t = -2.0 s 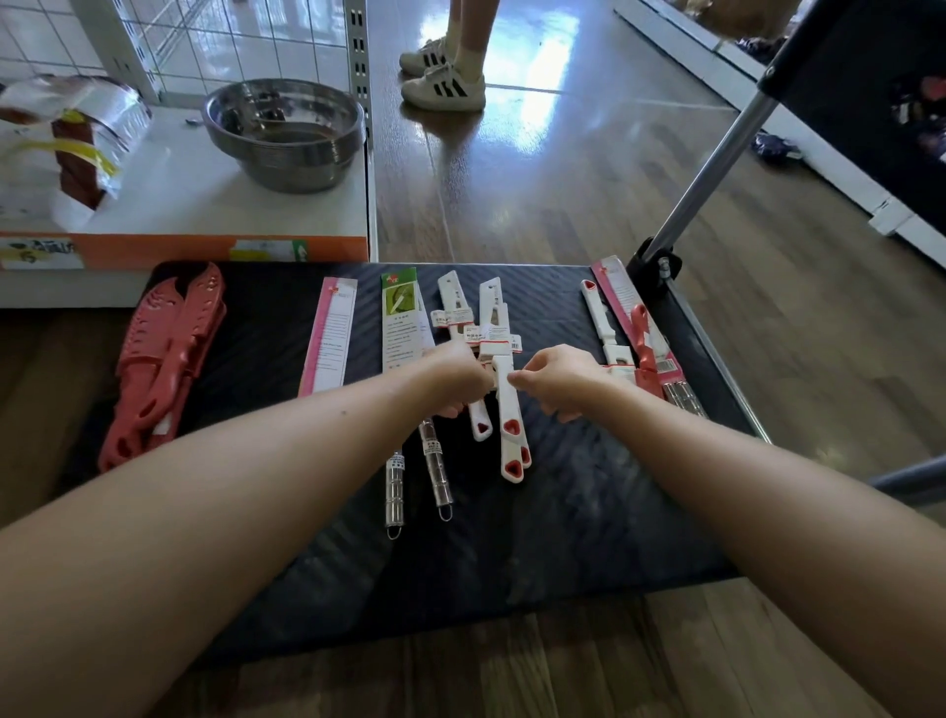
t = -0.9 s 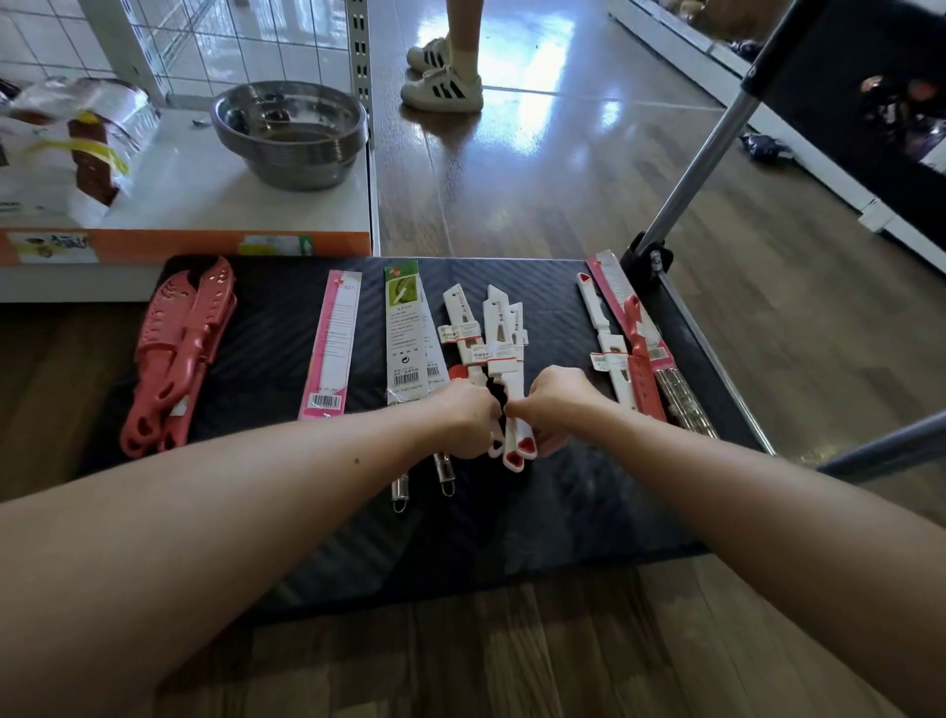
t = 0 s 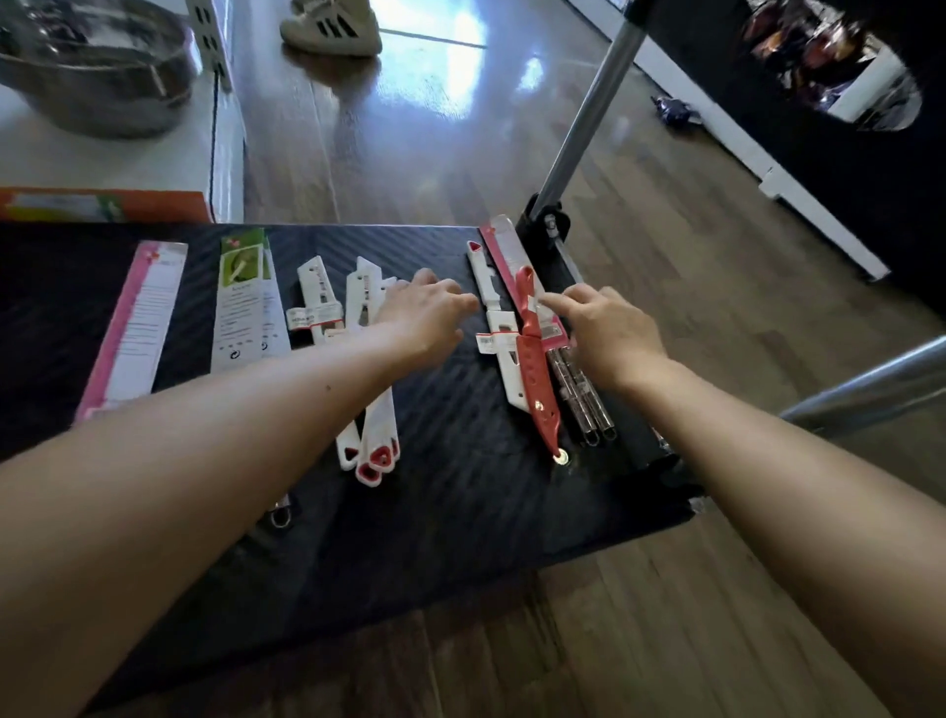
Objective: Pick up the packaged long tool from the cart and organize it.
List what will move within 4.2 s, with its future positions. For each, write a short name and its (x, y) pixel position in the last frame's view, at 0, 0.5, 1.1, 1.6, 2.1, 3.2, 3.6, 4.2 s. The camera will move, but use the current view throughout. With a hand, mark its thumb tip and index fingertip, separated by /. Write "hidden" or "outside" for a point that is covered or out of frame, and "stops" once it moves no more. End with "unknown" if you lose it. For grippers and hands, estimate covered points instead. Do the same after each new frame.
white sheathed knife: (498, 329) (498, 329) (478, 339) (333, 224) (294, 307) (318, 334) stops
red sheathed knife: (535, 363) (535, 363) (542, 371) (480, 300) (370, 274) (324, 290) (48, 298) outside
left hand: (466, 321)/(480, 294) (483, 312)/(505, 276) (468, 316)/(481, 301) (311, 236)/(314, 227) (310, 299)/(313, 308) (229, 281)/(246, 321) outside outside
right hand: (578, 321)/(536, 283) (561, 325)/(521, 288) (547, 332)/(531, 323) (526, 324)/(523, 308) (388, 315)/(391, 317) (321, 317)/(329, 322) (14, 329)/(41, 339) outside

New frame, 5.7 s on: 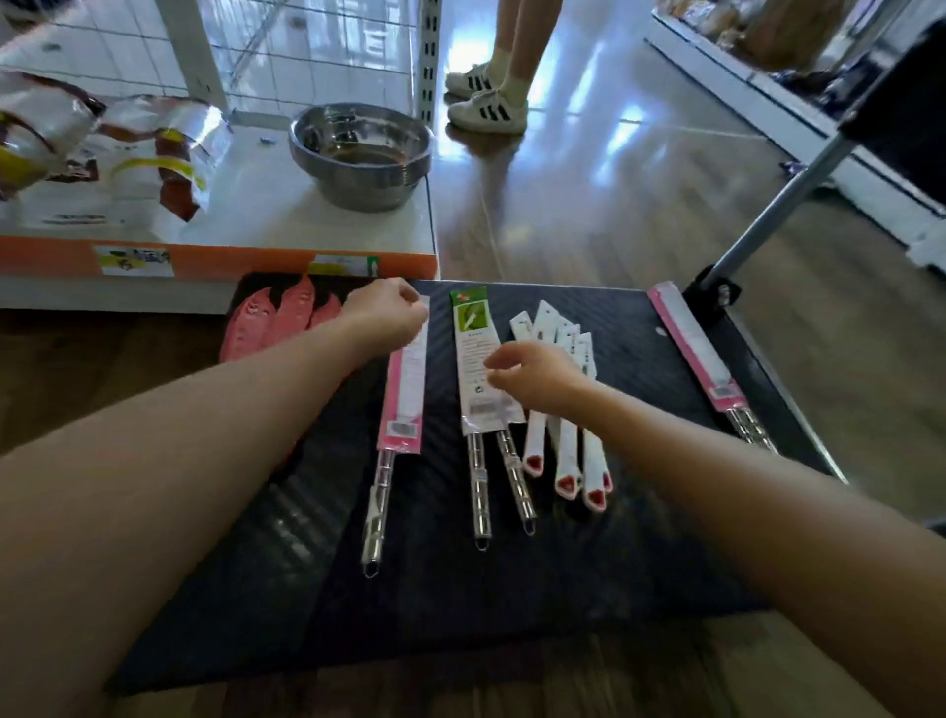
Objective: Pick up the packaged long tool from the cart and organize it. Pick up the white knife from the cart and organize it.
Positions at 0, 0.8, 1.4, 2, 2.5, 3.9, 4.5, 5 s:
steel-handled long tool in pink packaging: (715, 382) (715, 382) (712, 390) (697, 397) (641, 341) (399, 379) (389, 391) (384, 395)
steel-handled long tool in pink packaging: (742, 410) (742, 410) (737, 410) (725, 409) (701, 351) (450, 356) (419, 381) (415, 397)
left hand: (428, 304)/(421, 297) (728, 413)/(714, 399) (742, 431)/(742, 429) (717, 416)/(726, 421) (653, 377)/(668, 384) (407, 404)/(411, 411) (388, 418)/(384, 415) (384, 417)/(383, 411)
right hand: (488, 369)/(482, 359) (763, 427)/(759, 435) (739, 431)/(736, 429) (718, 427)/(714, 437) (700, 389)/(696, 397) (441, 380)/(450, 380) (394, 413)/(416, 398) (383, 418)/(393, 423)

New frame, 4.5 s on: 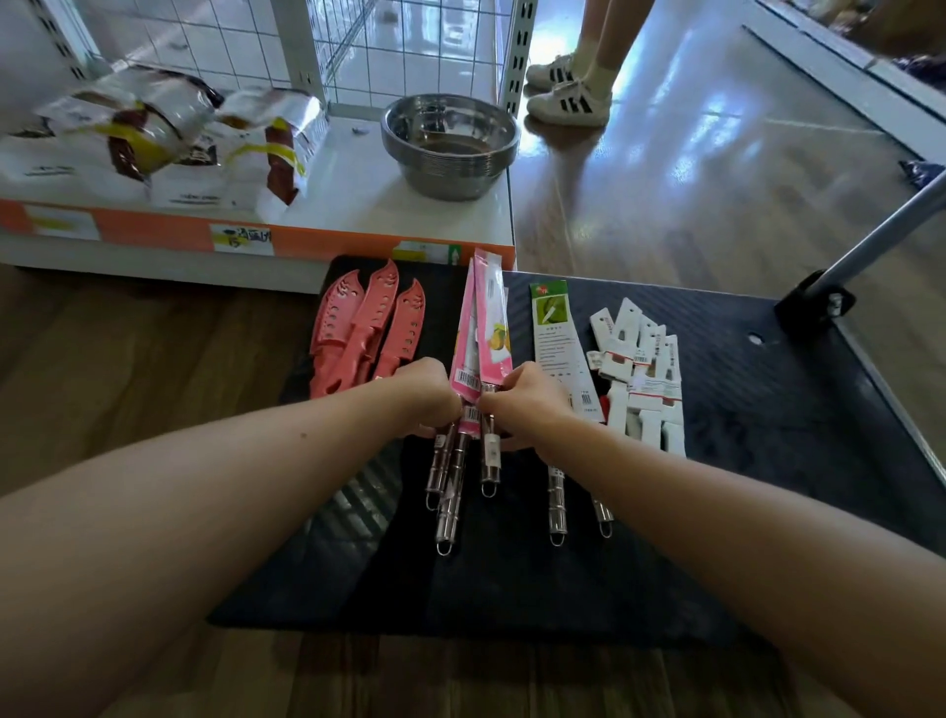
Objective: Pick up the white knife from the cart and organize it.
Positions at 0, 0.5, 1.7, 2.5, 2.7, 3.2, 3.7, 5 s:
red sheathed knife: (367, 329) (367, 329) (367, 329) (367, 329) (367, 329) (363, 334) (371, 330) (386, 330)
left hand: (463, 403)/(458, 400) (460, 402)/(457, 397) (453, 389)/(454, 382) (309, 312)/(302, 307) (349, 317)/(337, 317) (345, 337)/(329, 337) (368, 351)/(329, 324) (377, 357)/(372, 356)
right hand: (469, 399)/(490, 387) (459, 402)/(467, 409) (473, 382)/(488, 396) (449, 330)/(461, 340) (408, 355)/(420, 366) (382, 346)/(390, 359) (384, 353)/(394, 364) (402, 350)/(402, 351)

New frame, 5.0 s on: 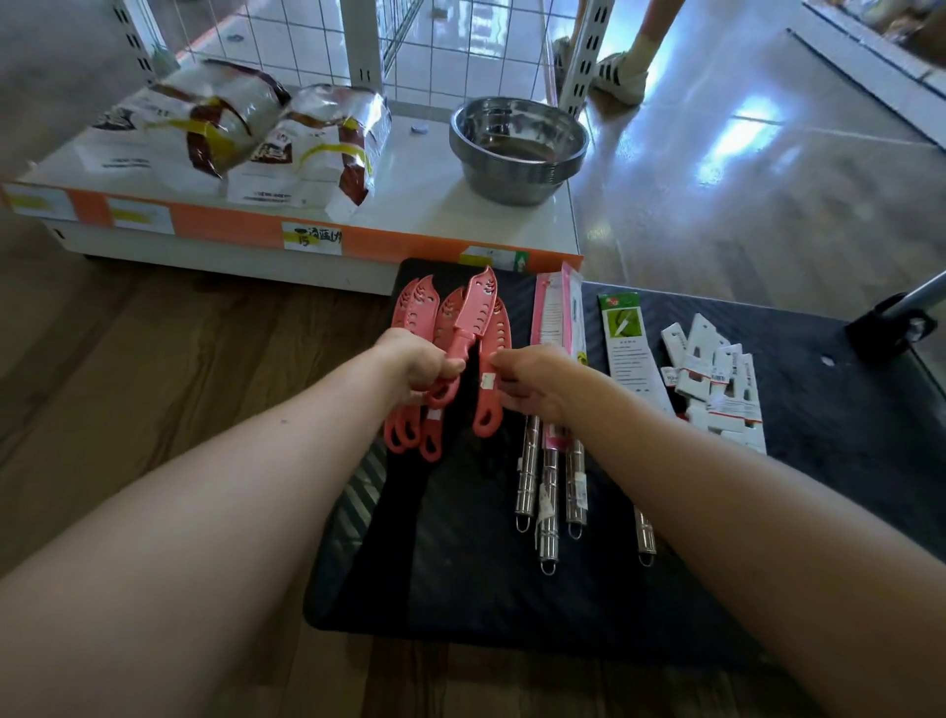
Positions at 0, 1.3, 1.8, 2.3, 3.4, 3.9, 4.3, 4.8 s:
red sheathed knife: (492, 363) outside hidden hidden hidden hidden hidden hidden
red sheathed knife: (463, 338) outside hidden hidden hidden hidden hidden hidden
left hand: (463, 367)/(452, 363) outside unknown
right hand: (484, 359)/(484, 360) (394, 6)/outside unknown

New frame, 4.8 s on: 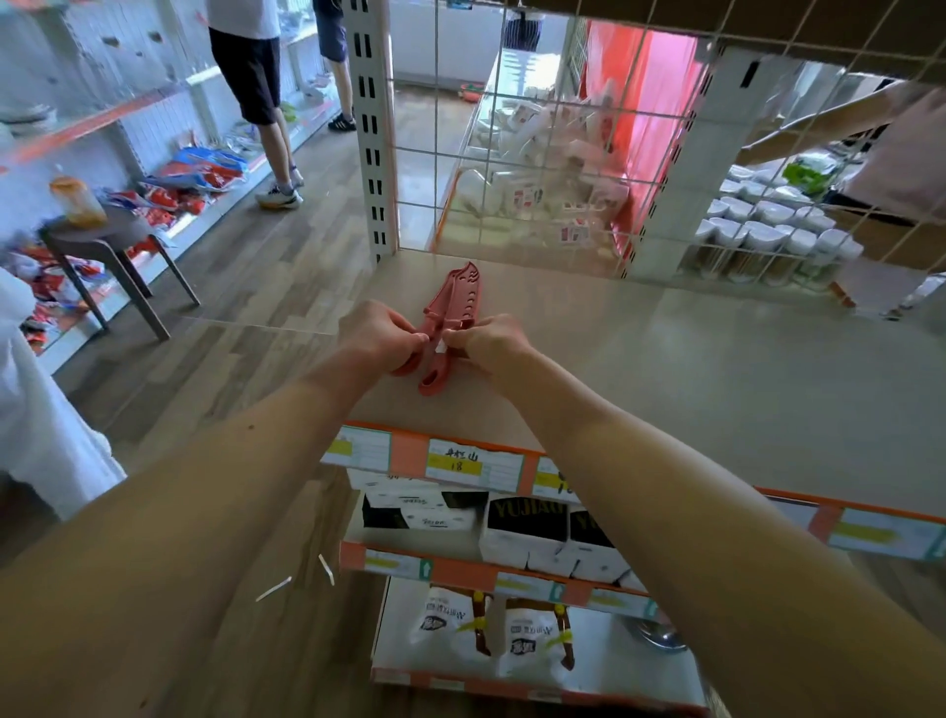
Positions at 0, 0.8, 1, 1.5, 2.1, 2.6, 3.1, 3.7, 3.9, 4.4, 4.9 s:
red sheathed knife: (452, 326) (437, 325) (442, 325) (430, 320) (431, 315) (432, 303) stops
red sheathed knife: (432, 318) (411, 317) (413, 317) (404, 309) (404, 312) (403, 301) stops
left hand: (427, 335)/(419, 334) (403, 336)/(399, 332) (418, 338)/(409, 325) (404, 335)/(399, 308) (404, 336)/(401, 323) (477, 309)/(456, 281) (899, 624)/(819, 555) outside outside outside outside
right hand: (439, 339)/(448, 338) (420, 334)/(437, 335) (425, 341)/(440, 333) (421, 325)/(433, 319) (415, 329)/(432, 320) (520, 332)/(541, 305) (927, 621)/(883, 584) outside outside outside outside

